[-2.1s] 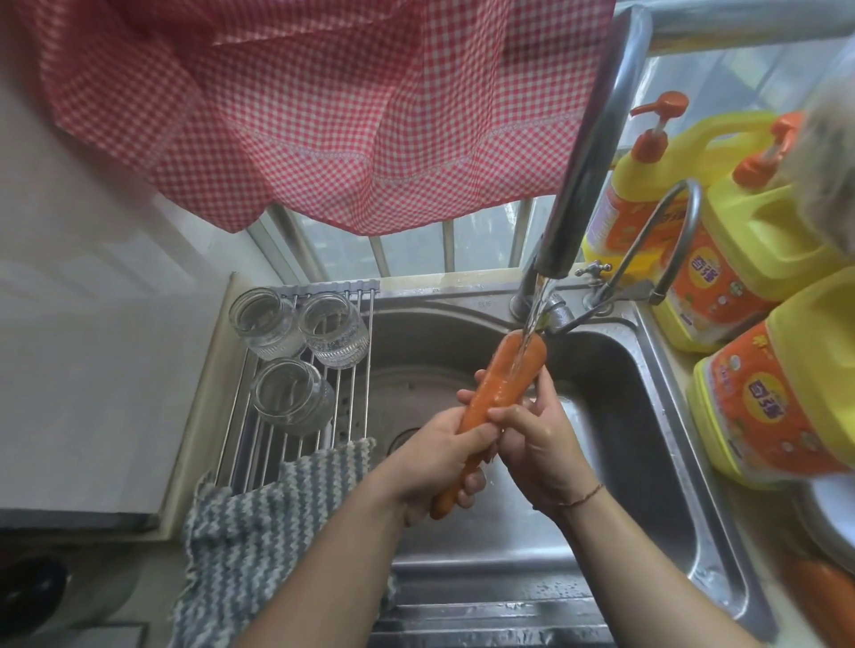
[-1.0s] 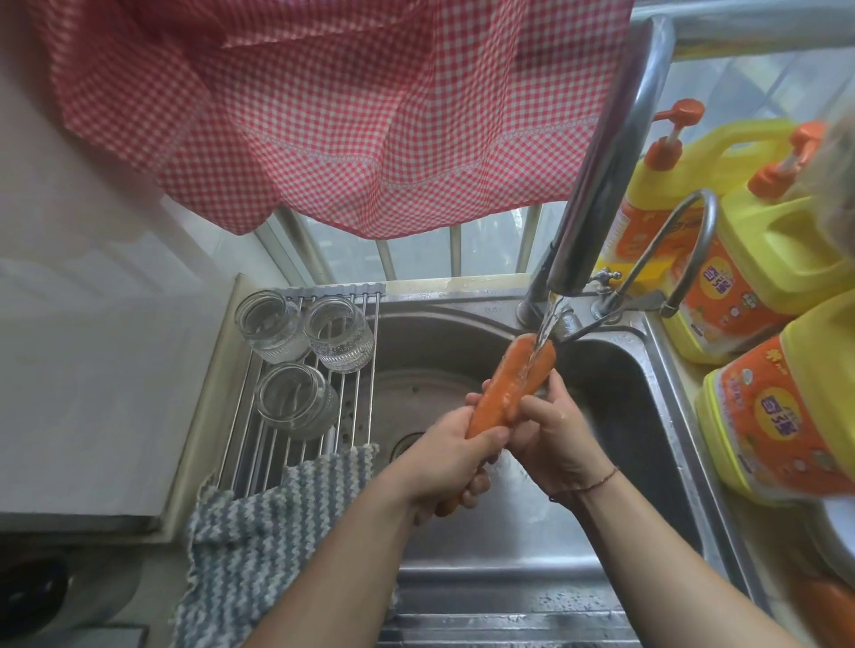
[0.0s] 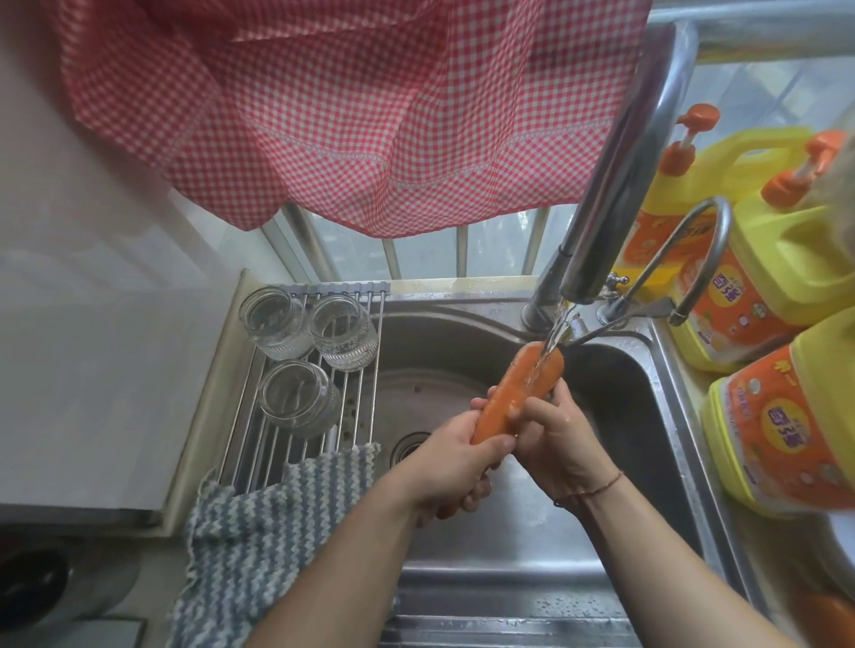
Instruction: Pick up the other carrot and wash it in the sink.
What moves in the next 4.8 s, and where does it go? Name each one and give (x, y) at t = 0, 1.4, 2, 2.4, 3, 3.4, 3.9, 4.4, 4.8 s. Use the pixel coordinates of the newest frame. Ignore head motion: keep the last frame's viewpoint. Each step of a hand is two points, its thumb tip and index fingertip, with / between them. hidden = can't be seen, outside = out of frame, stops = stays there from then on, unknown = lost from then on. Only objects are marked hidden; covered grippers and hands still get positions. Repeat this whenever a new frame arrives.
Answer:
orange carrot with green stem stub: (496, 424) (505, 416) (514, 419) (513, 422) (513, 429) (507, 427) (486, 420) (504, 437) (513, 442)
left hand: (511, 438)/(509, 438) (507, 422)/(517, 437) (520, 393)/(526, 441) (520, 431)/(533, 433) (519, 412)/(535, 438) (511, 464)/(522, 449) (474, 391)/(517, 441) (489, 409)/(541, 457) (520, 442)/(517, 472)
right hand: (507, 416)/(514, 356) (518, 375)/(534, 345) (532, 376)/(543, 346) (528, 372)/(536, 343) (527, 381)/(539, 351) (521, 376)/(532, 353) (483, 424)/(507, 364) (486, 416)/(496, 397) (553, 336)/(500, 380)

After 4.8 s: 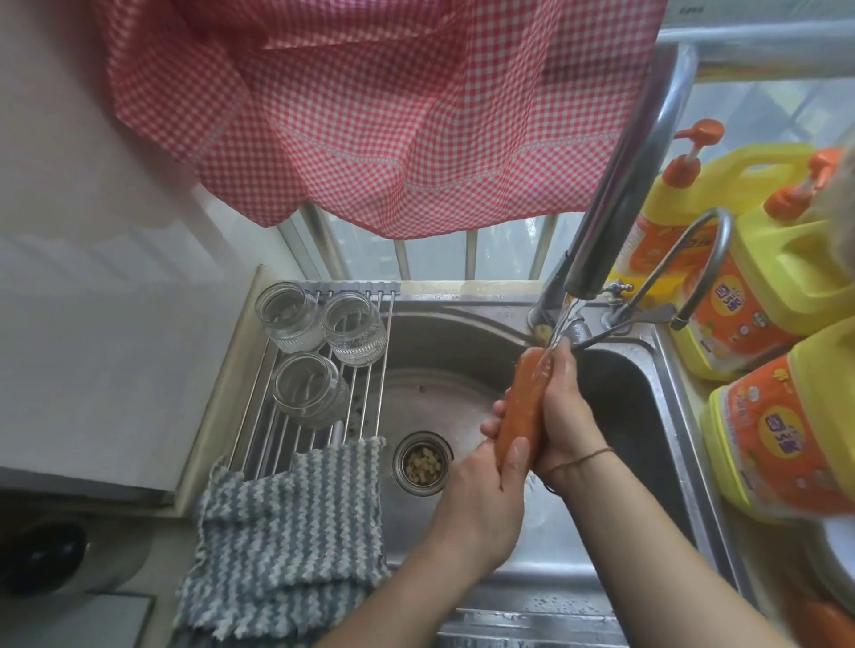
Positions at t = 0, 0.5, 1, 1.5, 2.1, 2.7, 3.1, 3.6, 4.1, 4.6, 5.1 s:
orange carrot with green stem stub: (516, 438) (482, 415) (461, 446) (474, 440) (477, 430) (490, 443) (483, 428) (497, 417) stops
left hand: (522, 437)/(518, 468) (526, 410)/(513, 401) (540, 446)/(513, 412) (538, 432)/(520, 407) (518, 395)/(524, 397) (502, 385)/(517, 399) (523, 417)/(527, 392) (520, 396)/(522, 385) (528, 412)/(537, 373) (527, 402)/(531, 368) (511, 397)/(518, 366)
right hand: (557, 337)/(504, 379) (525, 369)/(494, 371) (510, 429)/(525, 430) (531, 394)/(535, 421) (532, 376)/(534, 408) (532, 407)/(530, 430) (534, 397)/(533, 420) (544, 388)/(536, 411) (551, 380)/(541, 402) (550, 369)/(541, 392) (592, 359)/(574, 381)

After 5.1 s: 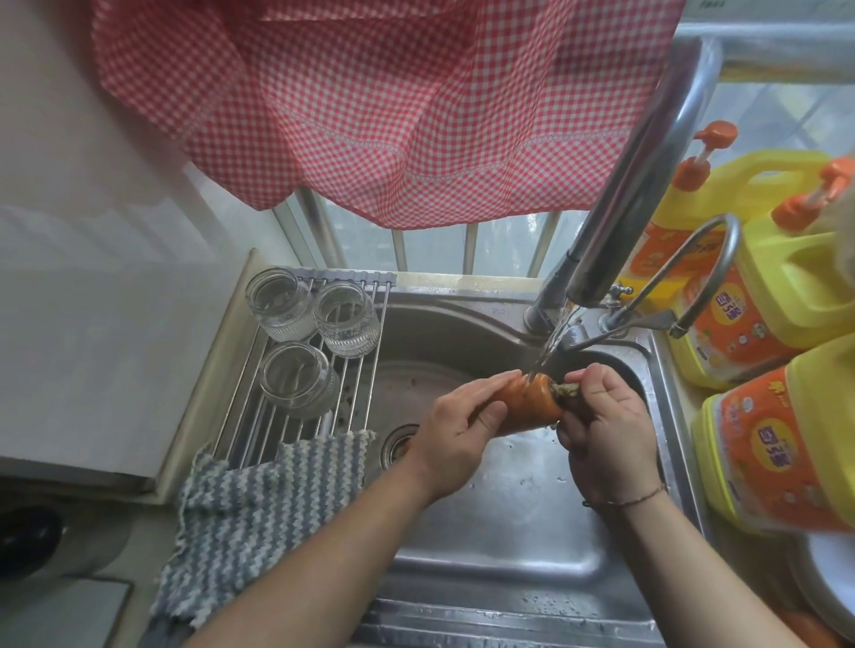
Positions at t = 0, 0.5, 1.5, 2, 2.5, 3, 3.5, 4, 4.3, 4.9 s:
orange carrot with green stem stub: (492, 415) (484, 421) (487, 427) (484, 428) (486, 430) (485, 427) (491, 426) (483, 432) (490, 429) (533, 467)
left hand: (503, 398)/(512, 366) (512, 384)/(523, 382) (514, 404)/(526, 390) (499, 378)/(522, 397) (511, 406)/(528, 390) (513, 395)/(520, 381) (509, 398)/(524, 371) (508, 384)/(522, 381) (512, 384)/(531, 381) (481, 388)/(506, 386)
right hand: (588, 363)/(568, 385) (572, 368)/(555, 390) (572, 368)/(552, 390) (575, 370)/(554, 394) (573, 369)/(552, 391) (574, 367)/(552, 389) (579, 364)/(558, 387) (577, 372)/(556, 394) (548, 370)/(535, 393) (493, 490)/(508, 474)

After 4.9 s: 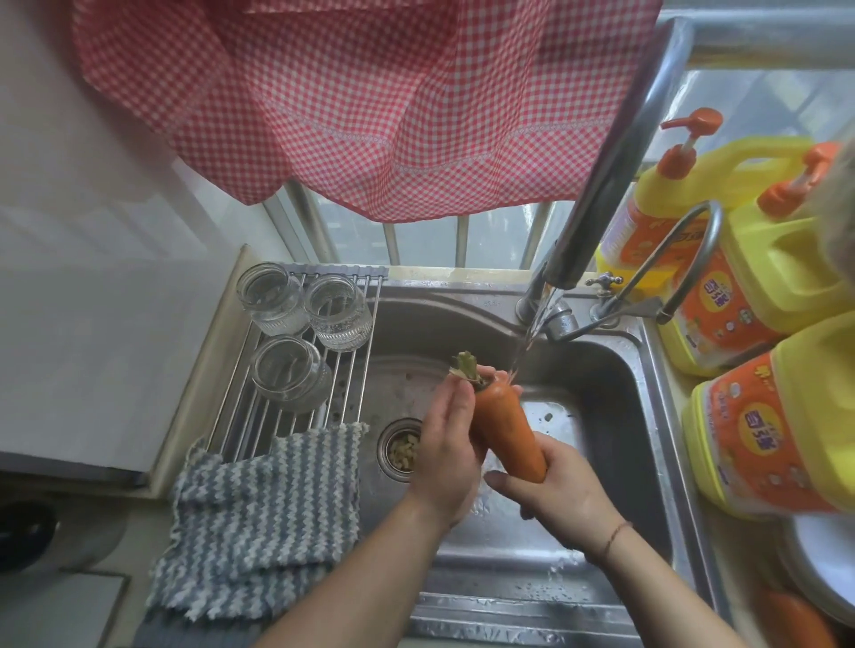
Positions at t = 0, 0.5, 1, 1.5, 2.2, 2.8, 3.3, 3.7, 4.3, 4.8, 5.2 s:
orange carrot with green stem stub: (522, 454) (564, 456) (555, 458) (551, 460) (558, 457) (556, 474) (554, 465) (566, 437) (553, 450) (573, 442) (563, 444)
left hand: (470, 377)/(495, 374) (502, 390)/(498, 387) (492, 384)/(474, 398) (475, 390)/(466, 409) (496, 395)/(479, 412) (501, 398)/(480, 421) (508, 368)/(475, 406) (483, 366)/(462, 402) (496, 359)/(465, 398) (473, 362)/(477, 388) (514, 426)/(521, 405)
right hand: (484, 478)/(499, 462) (536, 469)/(567, 472) (542, 472)/(560, 470) (543, 470)/(560, 468) (543, 466)/(558, 461) (541, 518)/(560, 505) (535, 509)/(551, 491) (564, 443)/(568, 437) (533, 483)/(549, 469) (570, 448)/(580, 441) (549, 454)/(567, 437)

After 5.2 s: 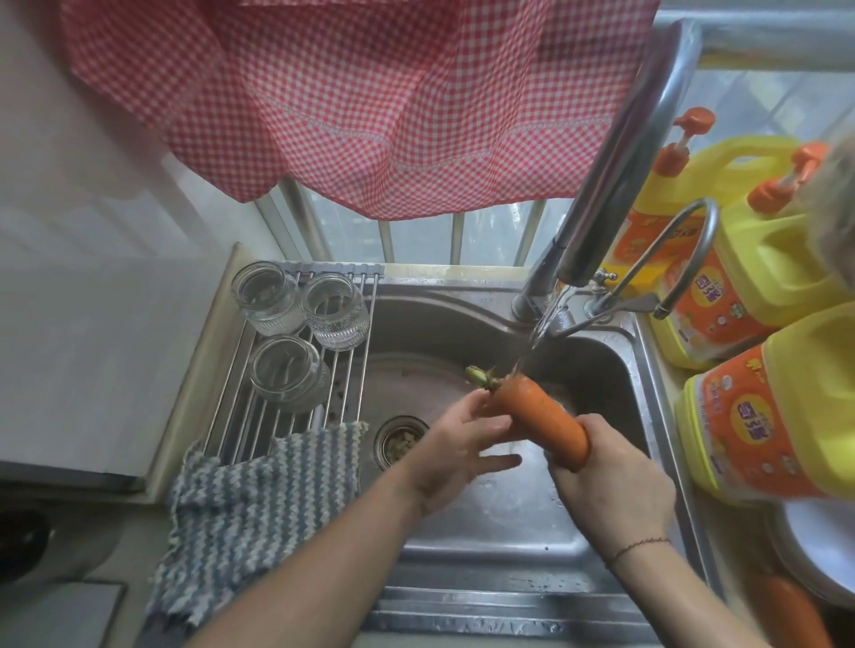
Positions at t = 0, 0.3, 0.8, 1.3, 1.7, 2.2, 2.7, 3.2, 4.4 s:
orange carrot with green stem stub: (564, 438) (526, 453) (525, 461) (534, 458) (532, 460) (542, 457) (530, 453) (548, 457) (545, 454)
left hand: (516, 422)/(521, 401) (504, 367)/(499, 374) (520, 381)/(512, 378) (500, 366)/(513, 371) (510, 366)/(513, 375) (502, 391)/(518, 368) (504, 371)/(501, 376) (508, 404)/(526, 377) (510, 388)/(518, 383)
right hand: (550, 449)/(567, 431) (505, 478)/(520, 469) (519, 512)/(529, 502) (538, 513)/(548, 491) (543, 488)/(545, 483) (550, 497)/(558, 494) (543, 473)/(549, 468) (553, 498)/(560, 493) (554, 487)/(555, 485)

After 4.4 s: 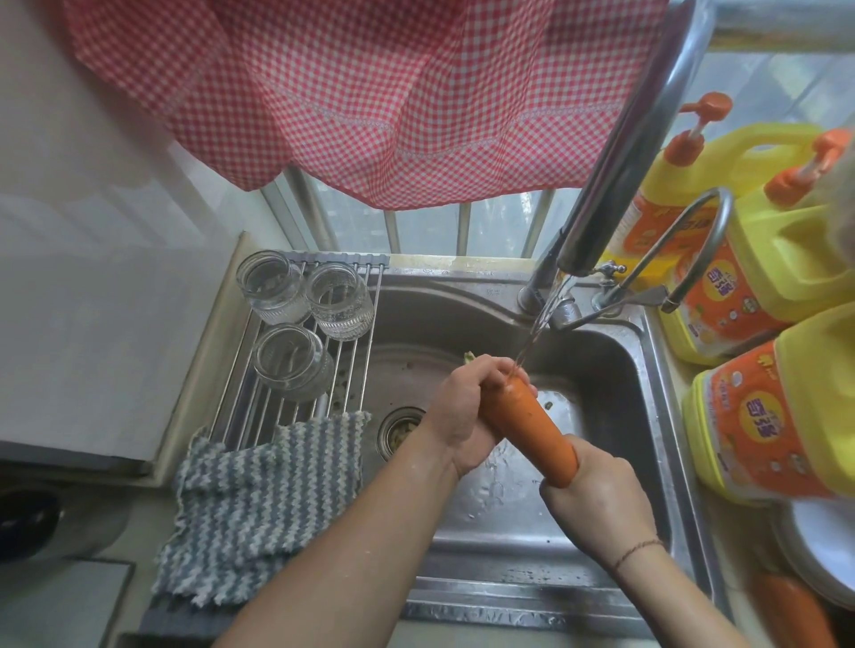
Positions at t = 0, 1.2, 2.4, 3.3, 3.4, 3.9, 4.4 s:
orange carrot with green stem stub: (546, 448) (520, 423) (506, 411) (507, 432) (514, 425) (519, 441) (529, 441)
left hand: (512, 381)/(521, 376) (501, 357)/(479, 343) (456, 352)/(524, 382) (468, 341)/(475, 349) (487, 349)/(480, 338) (478, 337)/(482, 349) (497, 377)/(484, 348)
right hand: (555, 481)/(557, 479) (525, 457)/(539, 445) (503, 487)/(491, 447) (512, 507)/(522, 482) (525, 506)/(528, 479) (526, 520)/(534, 496) (549, 524)/(545, 498)

